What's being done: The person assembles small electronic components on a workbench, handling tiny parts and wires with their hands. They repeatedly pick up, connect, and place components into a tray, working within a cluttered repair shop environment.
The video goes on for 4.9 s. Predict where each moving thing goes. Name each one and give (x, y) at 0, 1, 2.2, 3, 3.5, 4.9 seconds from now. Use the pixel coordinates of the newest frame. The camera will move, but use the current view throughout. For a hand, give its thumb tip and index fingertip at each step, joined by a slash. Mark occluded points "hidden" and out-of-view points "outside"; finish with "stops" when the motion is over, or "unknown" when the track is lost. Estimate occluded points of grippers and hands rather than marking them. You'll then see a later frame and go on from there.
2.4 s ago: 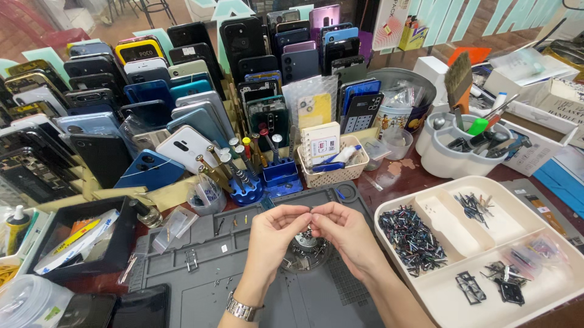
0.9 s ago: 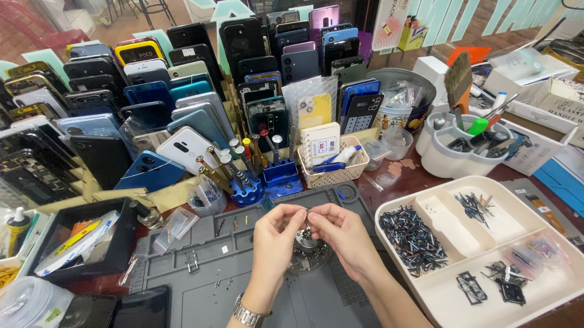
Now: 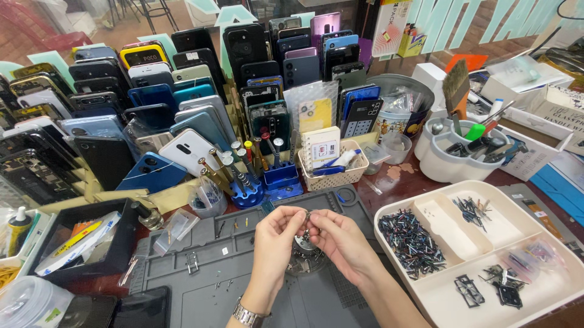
pinch of tiny metal screws: (308, 215) (309, 228) (314, 225) (313, 222) (315, 221) (422, 197)
left hand: (302, 213)/(307, 213) (304, 230)/(302, 223) (308, 223)/(316, 225) (305, 222)/(312, 221) (308, 220)/(314, 219) (424, 200)/(428, 198)
right hand: (315, 214)/(311, 221) (329, 218)/(314, 213) (324, 223)/(316, 222) (323, 223)/(315, 217) (324, 223)/(316, 217) (429, 195)/(426, 197)

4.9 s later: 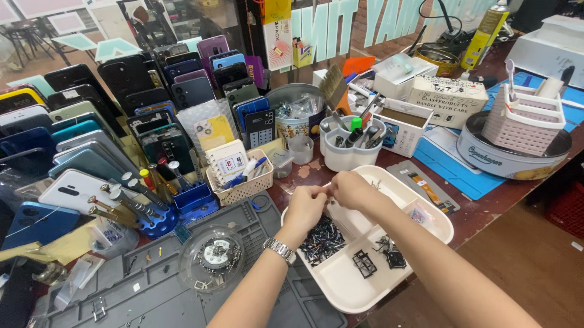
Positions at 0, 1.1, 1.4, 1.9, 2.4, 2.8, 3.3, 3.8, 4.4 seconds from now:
pinch of tiny metal screws: (328, 192) (326, 195) (327, 196) (328, 193) (336, 196) stops
left hand: (324, 195)/(330, 193) (320, 193)/(324, 194) (324, 195)/(325, 198) (328, 194)/(326, 197) (332, 196)/(329, 197) (332, 198)/(329, 199) (340, 198)/(337, 194) stops
right hand: (336, 190)/(334, 192) (337, 201)/(339, 196) (338, 203)/(331, 197) (332, 198)/(335, 194) (344, 199)/(345, 195) (345, 212)/(344, 207) (345, 196)/(347, 192) stops

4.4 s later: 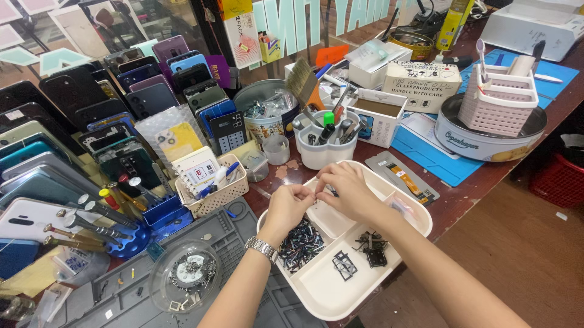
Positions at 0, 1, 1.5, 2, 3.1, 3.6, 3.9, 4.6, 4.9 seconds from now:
curved flat black piece: hidden hidden hidden hidden hidden (191, 265) (192, 263) (167, 253) (168, 252)
left hand: (314, 196)/(312, 198) (309, 201)/(307, 201) (224, 231)/(221, 225) (164, 269)/(168, 263) (186, 291)/(179, 264) (187, 287)/(177, 262) (187, 284)/(176, 261) (165, 260)/(170, 249) (164, 259)/(172, 247)
right hand: (320, 199)/(322, 194) (319, 193)/(324, 189) (236, 229)/(235, 220) (180, 271)/(183, 262) (204, 280)/(199, 255) (196, 277)/(188, 257) (196, 276)/(191, 252) (172, 267)/(164, 244) (169, 261)/(171, 244)

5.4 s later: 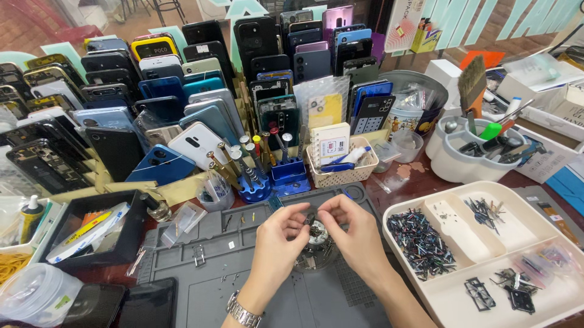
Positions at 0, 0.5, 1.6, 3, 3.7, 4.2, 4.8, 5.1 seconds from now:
left hand: (307, 228)/(307, 206) (304, 231)/(302, 201) (303, 217)/(307, 207) (308, 224)/(312, 214) (311, 224)/(311, 222) (414, 209)/(412, 203) (450, 211)/(454, 203) (455, 211)/(457, 201)
right hand: (322, 215)/(324, 213) (311, 227)/(313, 220) (317, 221)/(318, 219) (319, 220)/(322, 217) (320, 220)/(325, 218) (421, 207)/(426, 206) (455, 215)/(454, 213) (459, 208)/(454, 201)

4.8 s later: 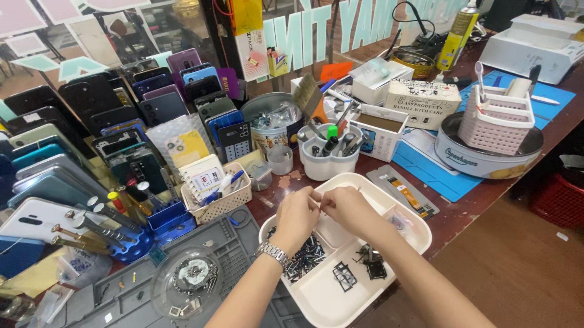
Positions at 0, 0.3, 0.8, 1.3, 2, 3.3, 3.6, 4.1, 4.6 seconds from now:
curved flat black piece: hidden hidden hidden hidden hidden (158, 258) (153, 261) (155, 259) (142, 261)
left hand: (316, 209)/(318, 201) (315, 209)/(315, 200) (181, 250)/(187, 246) (152, 281)/(160, 263) (158, 277)/(165, 264) (149, 266)/(153, 259) (150, 265)/(154, 261) (151, 266)/(156, 261) (143, 265)/(148, 261)
right hand: (325, 211)/(326, 209) (320, 205)/(317, 200) (216, 266)/(215, 250) (172, 295)/(170, 276) (184, 262)/(182, 251) (177, 264)/(179, 255) (174, 263)/(175, 256) (172, 265)/(177, 262) (163, 275)/(166, 269)

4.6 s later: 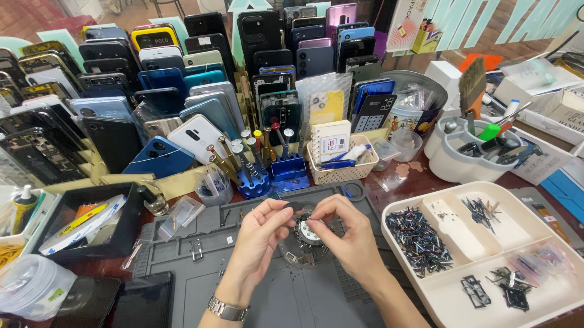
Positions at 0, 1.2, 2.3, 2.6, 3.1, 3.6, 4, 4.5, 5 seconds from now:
curved flat black piece: (295, 206) (293, 201) (433, 263) (452, 287) (445, 288) (438, 290) stops
left hand: (287, 209)/(289, 207) (280, 207)/(281, 200) (438, 272)/(431, 259) (454, 296)/(453, 287) (445, 277)/(434, 268) (332, 226)/(329, 217) (321, 234)/(321, 220) (307, 229)/(310, 218) (305, 227)/(305, 218)
right hand: (311, 225)/(315, 221) (313, 224)/(306, 219) (454, 274)/(449, 264) (473, 300)/(470, 290) (443, 278)/(447, 267) (348, 235)/(348, 227) (335, 240)/(331, 222) (318, 234)/(316, 215) (311, 231)/(317, 224)

